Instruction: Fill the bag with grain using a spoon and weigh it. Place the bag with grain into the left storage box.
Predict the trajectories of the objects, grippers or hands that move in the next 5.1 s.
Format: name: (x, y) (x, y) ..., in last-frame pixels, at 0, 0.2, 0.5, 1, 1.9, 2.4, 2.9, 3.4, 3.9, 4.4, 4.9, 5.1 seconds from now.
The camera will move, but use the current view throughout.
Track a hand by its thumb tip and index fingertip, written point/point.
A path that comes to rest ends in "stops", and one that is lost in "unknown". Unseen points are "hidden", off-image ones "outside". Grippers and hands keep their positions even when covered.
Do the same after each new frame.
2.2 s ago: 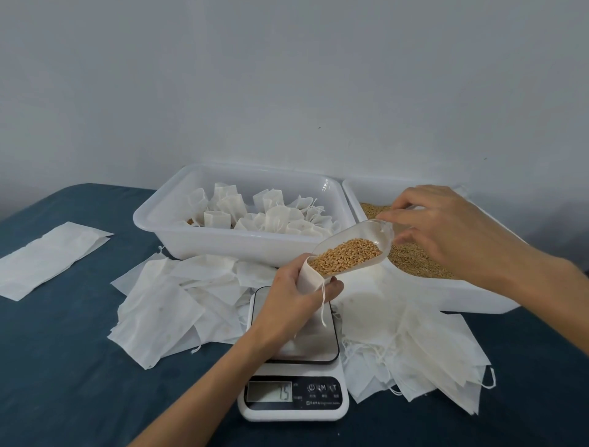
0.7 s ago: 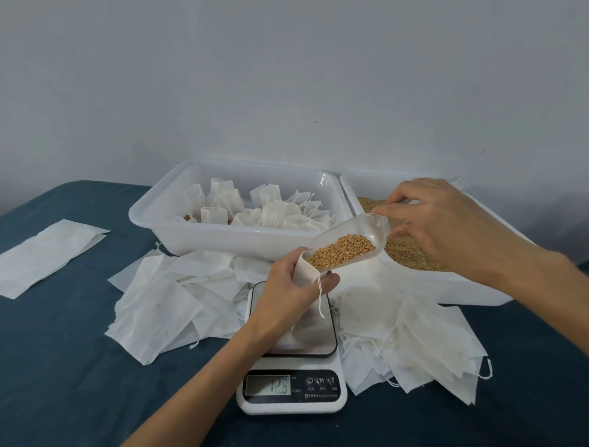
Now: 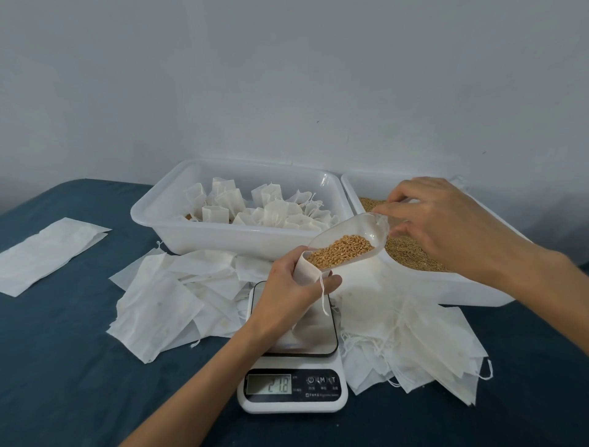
clear plastic scoop: (352, 241) (352, 241) (351, 241) (352, 241) (403, 216) (413, 252) stops
white drawstring bag: (308, 286) (308, 286) (308, 286) (308, 286) (303, 284) (300, 287) (296, 272) (314, 205) stops
left hand: (337, 278)/(327, 256) (337, 277)/(328, 257) (338, 278)/(326, 256) (338, 277)/(325, 256) (330, 270)/(322, 255) (329, 271)/(317, 248) (304, 239)/(315, 242) (316, 192)/(314, 199) (302, 207)/(311, 198) (235, 275)/(262, 262) (246, 272)/(253, 264) (252, 268)/(255, 250)
right hand: (399, 232)/(377, 217) (399, 232)/(377, 217) (398, 233)/(377, 218) (395, 231)/(376, 218) (423, 235)/(426, 226) (435, 268)/(440, 261) (352, 243)/(345, 238) (345, 257)/(334, 259) (362, 244)/(350, 240) (356, 249)/(344, 242) (353, 252)/(340, 245) (352, 252)/(339, 245)

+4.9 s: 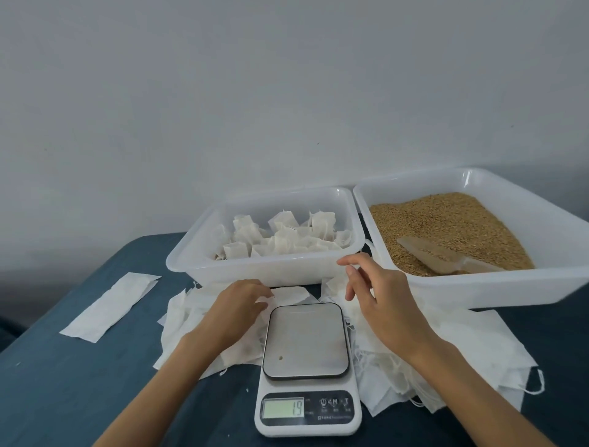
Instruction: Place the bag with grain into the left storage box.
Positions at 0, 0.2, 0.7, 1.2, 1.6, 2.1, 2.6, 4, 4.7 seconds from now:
white drawstring bag: hidden hidden hidden (279, 295) (252, 278) (334, 265) (318, 267) (328, 289) (329, 280)
left hand: (265, 300)/(272, 291) (270, 295)/(272, 278) (260, 287)/(262, 286) (264, 287)/(251, 306) (269, 267)/(271, 269) (318, 263)/(326, 272) (307, 277)/(306, 288) (330, 293)/(327, 290) (327, 287)/(329, 280)
right hand: (350, 269)/(338, 263) (348, 269)/(336, 264) (346, 273)/(334, 267) (343, 273)/(333, 270) (342, 273)/(333, 269) (340, 281)/(354, 295) (338, 273)/(341, 285) (327, 289)/(332, 279) (332, 278)/(334, 287)

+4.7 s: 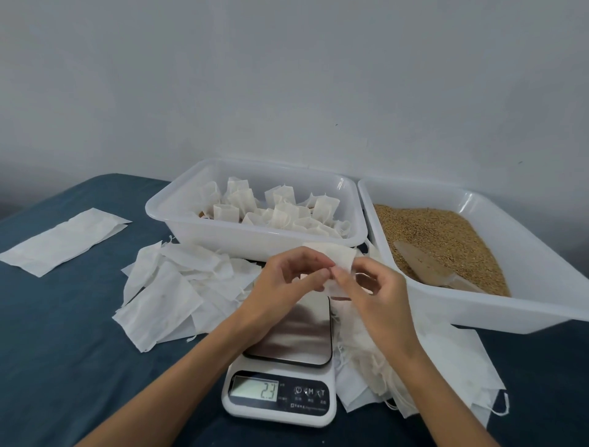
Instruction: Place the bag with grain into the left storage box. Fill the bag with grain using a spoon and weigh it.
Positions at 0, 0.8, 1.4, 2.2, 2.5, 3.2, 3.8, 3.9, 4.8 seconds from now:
clear plastic scoop: (428, 265) (428, 265) (428, 265) (428, 265) (428, 265) (428, 265) (428, 265) (428, 265) (449, 250)
white drawstring bag: (331, 265) (328, 257) (324, 256) (331, 257) (330, 257) (317, 264) (313, 296) (314, 291) (301, 282)
left hand: (328, 273)/(331, 266) (316, 273)/(321, 258) (312, 272)/(320, 249) (305, 266)/(311, 248) (301, 266)/(308, 246) (288, 245)/(290, 229) (345, 296)/(335, 280) (340, 289)/(330, 280) (330, 277)/(327, 258)
right hand: (336, 265)/(335, 275) (352, 263)/(354, 263) (346, 260)/(344, 261) (345, 260)/(348, 285) (346, 258)/(346, 282) (364, 259)/(317, 261) (312, 220)/(308, 276) (347, 182)/(334, 239) (497, 248)/(485, 247)

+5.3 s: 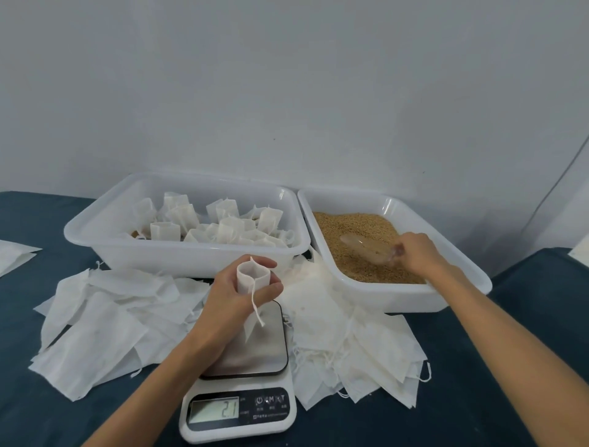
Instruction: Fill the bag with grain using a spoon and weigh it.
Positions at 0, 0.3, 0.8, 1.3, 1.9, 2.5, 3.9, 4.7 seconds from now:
clear plastic scoop: (371, 249) (357, 236) (309, 251) (305, 251) stops
left hand: (280, 288)/(275, 270) (284, 290)/(278, 272) (284, 293)/(279, 280) (284, 294)/(278, 282) (285, 294)/(280, 276) (285, 291)/(280, 273) (283, 292)/(277, 265) (282, 290)/(276, 264)
right hand: (389, 266)/(392, 259) (374, 256)/(375, 250) (346, 247)/(327, 229) (346, 244)/(329, 217) stops

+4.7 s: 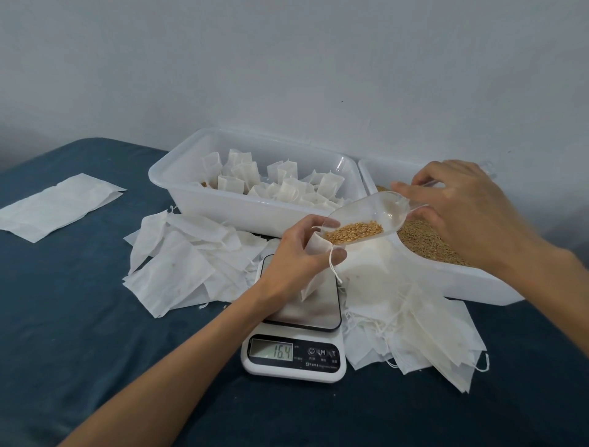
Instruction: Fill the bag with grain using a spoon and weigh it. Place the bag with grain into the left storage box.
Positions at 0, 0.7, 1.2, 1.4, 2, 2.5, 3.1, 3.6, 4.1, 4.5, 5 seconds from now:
clear plastic scoop: (368, 218) (368, 220) (377, 217) (417, 205) (419, 243) (422, 246) stops
white drawstring bag: (317, 263) (316, 263) (317, 263) (316, 262) (320, 264) (259, 165) (226, 184) stops
white drawstring bag: (168, 274) (168, 274) (168, 274) (168, 274) (168, 274) (168, 274) (168, 274) (167, 287) (224, 241) (326, 238) (338, 241)
left hand: (343, 254)/(339, 227) (341, 252)/(338, 226) (343, 250)/(337, 226) (342, 249)/(338, 225) (330, 259)/(337, 238) (255, 151)/(260, 152) (229, 172)/(239, 158) (197, 266)/(213, 249) (234, 218)/(247, 215) (309, 216)/(314, 214) (329, 233)/(322, 229)
right hand: (419, 213)/(404, 184) (416, 215)/(402, 187) (402, 234)/(400, 217) (431, 231)/(442, 225) (435, 237)/(446, 236) (351, 250)/(342, 243) (374, 241)/(352, 230) (366, 246)/(347, 233) (352, 247)/(345, 242) (348, 248)/(343, 258) (353, 245)/(357, 263)

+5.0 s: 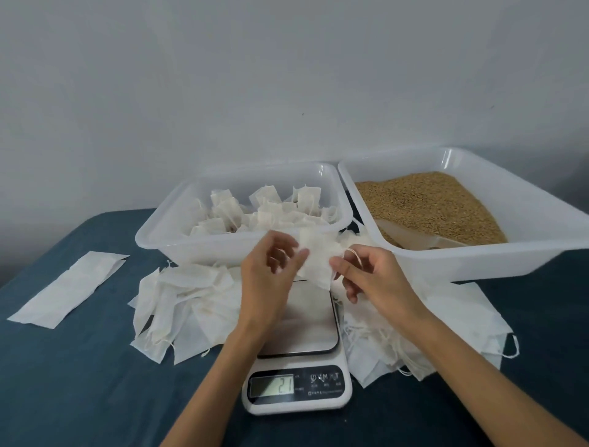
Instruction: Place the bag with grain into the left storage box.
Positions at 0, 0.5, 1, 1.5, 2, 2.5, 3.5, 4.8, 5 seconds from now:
clear plastic scoop: (410, 237) (410, 237) (410, 237) (410, 237) (410, 237) (410, 237) (410, 237) (428, 213) (415, 216)
white drawstring bag: (319, 256) (322, 258) (329, 253) (320, 255) (310, 250) (303, 254) (315, 273) stops
left hand: (306, 251)/(297, 250) (313, 258)/(317, 271) (316, 258)/(321, 253) (309, 255)/(312, 243) (283, 251)/(291, 240) (280, 255)/(289, 242) (339, 276)/(326, 251) (326, 268)/(329, 276) (337, 268)/(326, 262)
right hand: (331, 257)/(339, 274) (338, 261)/(332, 261) (339, 251)/(329, 249) (338, 250)/(342, 262) (334, 256)/(320, 235) (338, 258)/(315, 252) (419, 211)/(422, 217) (469, 208)/(461, 201) (438, 222)/(442, 212)

